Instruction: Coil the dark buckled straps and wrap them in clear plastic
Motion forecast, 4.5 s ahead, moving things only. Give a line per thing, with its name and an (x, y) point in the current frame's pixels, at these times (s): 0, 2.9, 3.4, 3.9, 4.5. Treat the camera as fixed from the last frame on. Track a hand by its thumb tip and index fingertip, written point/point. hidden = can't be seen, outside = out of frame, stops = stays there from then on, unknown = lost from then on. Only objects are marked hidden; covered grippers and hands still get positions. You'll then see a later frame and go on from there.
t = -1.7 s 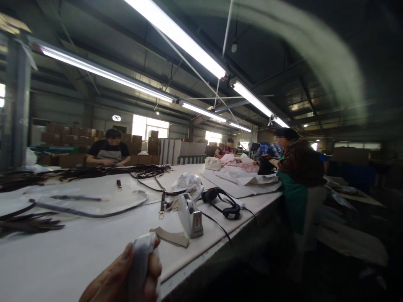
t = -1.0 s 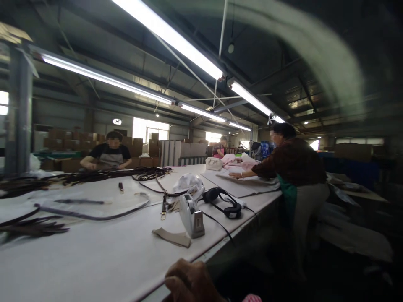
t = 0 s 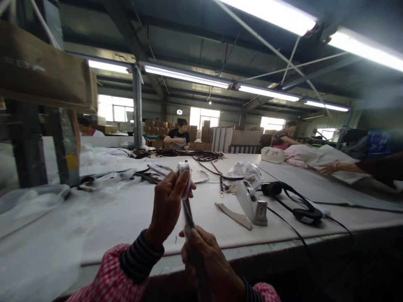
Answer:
plastic-wrapped dark buckled strap: (184, 183) (183, 225) (181, 224) (178, 222) (177, 216)
right hand: (193, 226)/(182, 234) (195, 246)/(186, 230) unknown

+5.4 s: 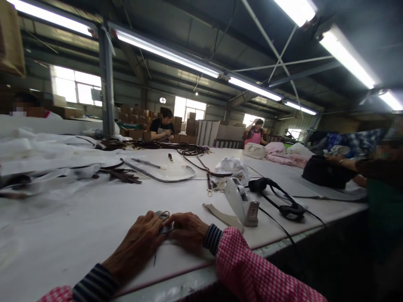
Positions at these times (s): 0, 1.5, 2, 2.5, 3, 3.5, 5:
plastic-wrapped dark buckled strap: (164, 222) (147, 215) (146, 217) (146, 217) (151, 219) stops
left hand: (164, 233)/(164, 235) (150, 205)/(149, 214) (150, 208)/(147, 214) (149, 207)/(147, 212) (152, 210)/(153, 214) (151, 210)/(152, 215) (150, 206)/(150, 215)
right hand: (168, 238)/(165, 227) (210, 189)/(212, 187) (214, 216)/(216, 213) (217, 209)/(217, 213) (217, 211)/(216, 214) (219, 207)/(219, 212) (163, 215)/(158, 218)

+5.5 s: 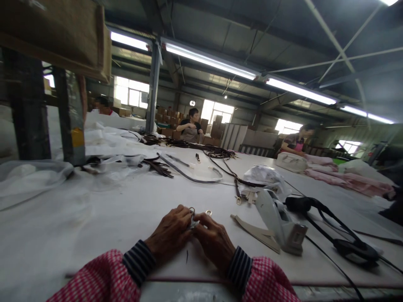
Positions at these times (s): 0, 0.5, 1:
left hand: (192, 228)/(193, 227) (189, 223)/(191, 221) (187, 217)/(190, 215)
right hand: (195, 228)/(192, 234) (195, 226)/(195, 230) (191, 230)/(189, 220)

